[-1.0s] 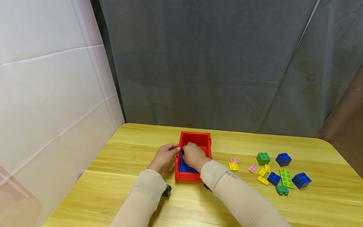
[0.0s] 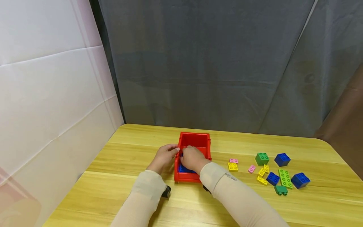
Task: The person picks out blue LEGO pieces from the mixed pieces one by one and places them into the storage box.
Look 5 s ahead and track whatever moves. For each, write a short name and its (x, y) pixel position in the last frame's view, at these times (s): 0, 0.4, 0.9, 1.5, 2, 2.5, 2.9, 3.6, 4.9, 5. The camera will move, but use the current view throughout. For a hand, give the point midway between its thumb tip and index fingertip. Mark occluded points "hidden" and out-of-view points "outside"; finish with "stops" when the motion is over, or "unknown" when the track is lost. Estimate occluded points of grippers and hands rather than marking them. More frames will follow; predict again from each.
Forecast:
right hand: (174, 156) (174, 156) (175, 154) (188, 152) (200, 152) (216, 153) (232, 154) (259, 157) (285, 167) (286, 168)

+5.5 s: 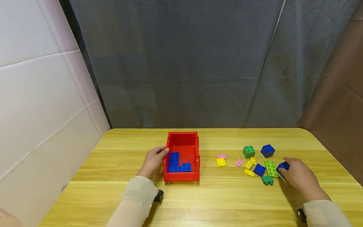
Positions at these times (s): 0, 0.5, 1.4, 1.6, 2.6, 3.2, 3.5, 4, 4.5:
tall blue square brick: (283, 168) (283, 168) (283, 165) (278, 160) (250, 152) (237, 151) (229, 151) (218, 151) (208, 152)
right hand: (273, 163) (274, 164) (275, 160) (270, 157) (241, 150) (229, 149) (221, 149) (209, 150) (200, 150)

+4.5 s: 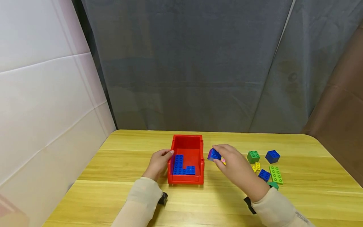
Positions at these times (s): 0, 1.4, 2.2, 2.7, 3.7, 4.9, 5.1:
tall blue square brick: (214, 154) (192, 155) (188, 159) (186, 160) (184, 162) stops
right hand: (205, 153) (182, 154) (177, 157) (176, 158) (175, 161) stops

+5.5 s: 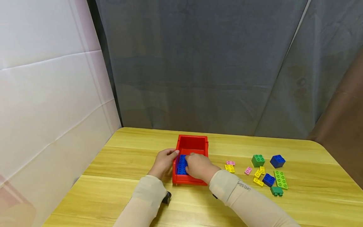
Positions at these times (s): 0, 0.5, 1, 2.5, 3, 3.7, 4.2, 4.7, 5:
right hand: (177, 163) (178, 154) (187, 150) (212, 157) (221, 158) (236, 161) (244, 164) (249, 168) (252, 171)

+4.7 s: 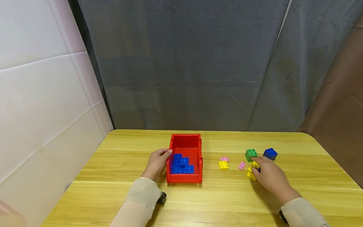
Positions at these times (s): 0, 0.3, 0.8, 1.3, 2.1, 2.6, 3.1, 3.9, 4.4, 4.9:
blue square brick: (259, 170) (259, 170) (260, 171) (260, 172) (260, 172) (261, 172) (260, 170) (255, 166) (245, 163) (232, 159)
right hand: (243, 163) (246, 166) (249, 168) (250, 170) (251, 171) (251, 170) (251, 168) (245, 165) (235, 162) (224, 158)

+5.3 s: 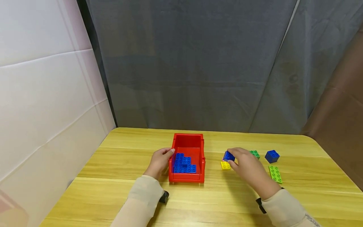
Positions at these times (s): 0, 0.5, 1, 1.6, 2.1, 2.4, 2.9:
blue square brick: (229, 156) (221, 154) (213, 151) (203, 149) (196, 147) (193, 145) hidden
right hand: (220, 156) (212, 153) (203, 152) (193, 149) (188, 146) (184, 145) unknown

